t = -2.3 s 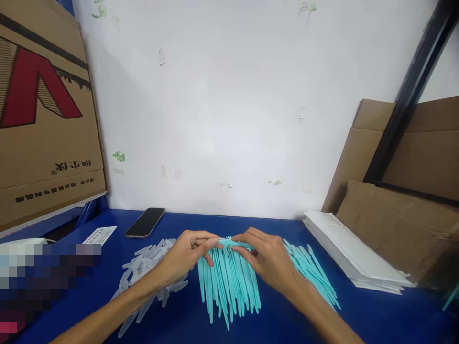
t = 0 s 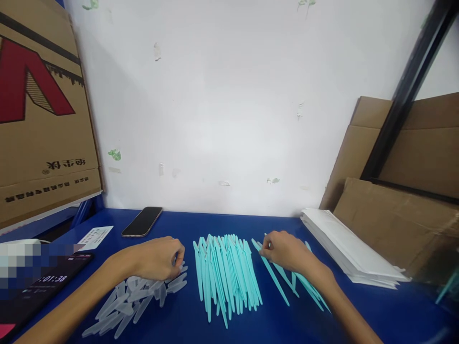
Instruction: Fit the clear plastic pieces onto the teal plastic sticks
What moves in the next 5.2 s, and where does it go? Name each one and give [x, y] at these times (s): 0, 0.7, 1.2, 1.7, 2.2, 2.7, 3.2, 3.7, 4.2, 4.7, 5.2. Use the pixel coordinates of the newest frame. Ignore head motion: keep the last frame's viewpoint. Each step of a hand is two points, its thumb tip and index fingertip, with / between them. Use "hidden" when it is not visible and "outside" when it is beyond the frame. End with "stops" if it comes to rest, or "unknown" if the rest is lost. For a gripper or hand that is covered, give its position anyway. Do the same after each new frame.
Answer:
teal plastic stick: [272, 273] [287, 285] stops
teal plastic stick: hidden [256, 278] [248, 242] [239, 234] [234, 237] [237, 236] [235, 241] [238, 245] [236, 249] [243, 235] [283, 256]
clear plastic cap: hidden hidden [207, 237] [204, 233] [208, 231] [211, 235] [213, 240] [218, 242] [219, 247] [225, 227] [267, 240]
left hand: [176, 271]/[173, 273] [195, 241]/[189, 249] [209, 238]/[208, 242] [207, 230]/[207, 236] [208, 230]/[213, 229] [210, 231]/[215, 233] [213, 235]/[211, 250] [215, 237]/[215, 255] [216, 241]/[216, 258] [205, 238]/[193, 255] [180, 258]/[173, 261]
right hand: [264, 251]/[266, 255] [252, 257]/[256, 266] [248, 238]/[253, 245] [244, 232]/[236, 232] [240, 237]/[232, 235] [241, 238]/[232, 234] [237, 243]/[227, 239] [234, 247]/[221, 240] [231, 250]/[222, 244] [242, 237]/[241, 235] [274, 249]/[278, 245]

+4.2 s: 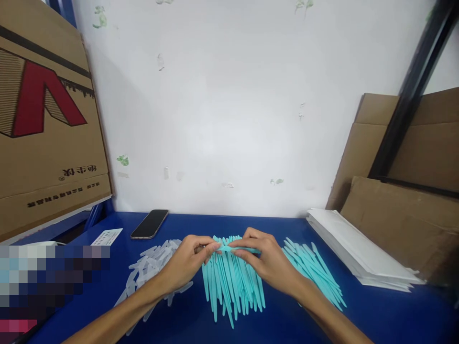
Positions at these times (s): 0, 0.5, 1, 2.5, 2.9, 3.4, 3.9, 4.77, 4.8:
teal plastic stick: [241, 249] [248, 236] [289, 257] hidden hidden hidden hidden hidden hidden
clear plastic cap: [224, 247] [230, 228] [272, 241] hidden hidden hidden hidden hidden hidden
teal plastic stick: hidden hidden hidden [263, 266] [247, 234] [243, 238] [241, 236] [236, 244] [236, 244]
clear plastic cap: hidden hidden hidden hidden [210, 233] [214, 231] [216, 231] [222, 244] [222, 243]
left hand: [220, 242]/[221, 259] [210, 239]/[199, 255] [187, 259]/[180, 261] [213, 251]/[213, 254] [207, 240]/[209, 238] [212, 229]/[209, 234] [212, 227]/[208, 234] [220, 246]/[220, 260] [220, 246]/[220, 259]
right hand: [235, 250]/[226, 245] [246, 238]/[246, 236] [280, 250]/[283, 245] [256, 250]/[264, 260] [248, 232]/[248, 238] [245, 236]/[241, 241] [245, 235]/[240, 238] [238, 245]/[232, 251] [238, 244]/[232, 252]

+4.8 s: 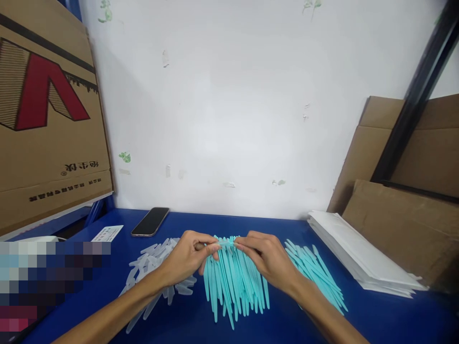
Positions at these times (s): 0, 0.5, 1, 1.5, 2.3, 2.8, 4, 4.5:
teal plastic stick: [237, 244] [242, 236] [282, 243] hidden hidden hidden hidden hidden
clear plastic cap: [224, 243] [226, 230] [268, 230] hidden hidden hidden hidden hidden
teal plastic stick: hidden [265, 280] [265, 280] [265, 280] [269, 271] [246, 233] [239, 244] [239, 249]
clear plastic cap: hidden hidden hidden hidden [209, 241] [212, 233] [217, 239] [224, 248]
left hand: [221, 245]/[221, 259] [206, 250]/[201, 256] [196, 275]/[190, 278] [203, 254]/[193, 261] [210, 242]/[211, 243] [210, 236]/[216, 230] [216, 241]/[221, 240] [222, 246]/[222, 256]
right hand: [239, 244]/[233, 252] [245, 236]/[240, 237] [276, 238]/[280, 245] [274, 239]/[283, 248] [267, 255]/[271, 264] [253, 236]/[250, 239] [248, 246]/[240, 249] [244, 251]/[236, 256]

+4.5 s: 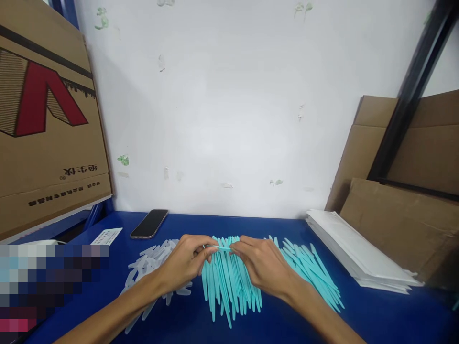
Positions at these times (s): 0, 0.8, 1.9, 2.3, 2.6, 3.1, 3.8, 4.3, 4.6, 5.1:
teal plastic stick: [235, 249] [272, 242] hidden hidden hidden hidden hidden hidden hidden hidden
clear plastic cap: [221, 248] [261, 224] hidden hidden hidden hidden hidden hidden hidden hidden
teal plastic stick: hidden hidden hidden hidden hidden [257, 255] [237, 236] [236, 237] [235, 241] [232, 248]
left hand: [219, 247]/[219, 257] [186, 290]/[190, 276] [204, 264]/[198, 259] [207, 259]/[199, 258] [209, 258]/[202, 257] [211, 242]/[209, 248] [210, 235]/[215, 236] [210, 235]/[216, 238] [211, 236]/[217, 238] [216, 246]/[213, 260]
right hand: [241, 251]/[234, 257] [269, 239]/[269, 240] [259, 266]/[264, 278] [259, 266]/[267, 276] [258, 266]/[268, 275] [261, 248]/[265, 258] [246, 237]/[240, 241] [246, 238]/[238, 241] [245, 240]/[237, 242] [242, 248]/[240, 261]

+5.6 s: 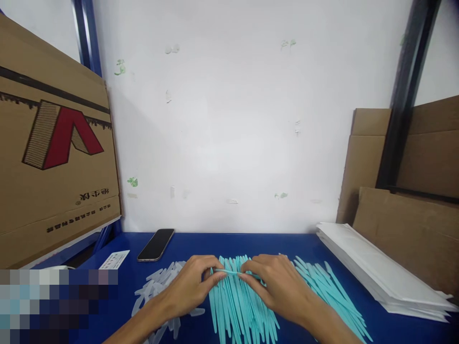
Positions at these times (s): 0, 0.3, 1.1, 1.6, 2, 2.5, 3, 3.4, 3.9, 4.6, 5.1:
teal plastic stick: [242, 274] [273, 255] hidden hidden hidden hidden hidden hidden hidden hidden hidden
clear plastic cap: [222, 270] [256, 242] hidden hidden hidden hidden hidden hidden hidden hidden hidden
teal plastic stick: hidden hidden hidden [268, 295] [263, 257] [246, 258] [244, 258] [245, 262] [245, 267] [259, 261] [302, 276]
clear plastic cap: hidden hidden [215, 264] [213, 261] [215, 262] [217, 254] [216, 252] [224, 259] [228, 264] [240, 247] [289, 256]
left hand: [227, 270]/[223, 282] [211, 303]/[215, 287] [221, 267]/[214, 273] [219, 256]/[213, 264] [217, 250]/[214, 262] [217, 245]/[215, 252] [216, 245]/[215, 250] [223, 255]/[225, 261] [225, 260]/[229, 266] [218, 256]/[220, 255] [195, 270]/[182, 278]
right hand: [245, 272]/[243, 279] [268, 249]/[271, 257] [271, 252]/[276, 261] [269, 285]/[272, 293] [262, 257]/[268, 267] [251, 261]/[243, 263] [252, 261]/[244, 265] [250, 264]/[240, 267] [248, 265]/[242, 278] [252, 256]/[259, 268] [292, 270]/[304, 281]

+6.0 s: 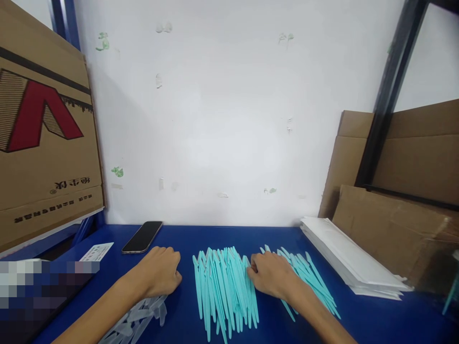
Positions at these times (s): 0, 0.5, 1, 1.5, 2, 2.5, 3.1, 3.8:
teal plastic stick: hidden [252, 295] [257, 306] [270, 315] [283, 321] [270, 318] [277, 312] hidden
teal plastic stick: hidden hidden hidden hidden hidden hidden [259, 267] [238, 259]
clear plastic cap: hidden hidden [197, 242] [197, 242] [202, 246] [204, 247] [205, 249] [210, 250]
left hand: [174, 268]/[171, 274] [180, 260]/[176, 267] [199, 245]/[200, 246] [202, 245]/[201, 247] [204, 248]/[207, 246] [205, 250]/[208, 247] [207, 251]/[210, 249] [210, 245]/[205, 250]
right hand: [252, 268]/[257, 277] [253, 272]/[259, 283] [251, 266]/[253, 277] [256, 278]/[261, 280] [262, 276]/[259, 264] [257, 272]/[261, 280] [257, 263]/[258, 278] [234, 261]/[225, 256]

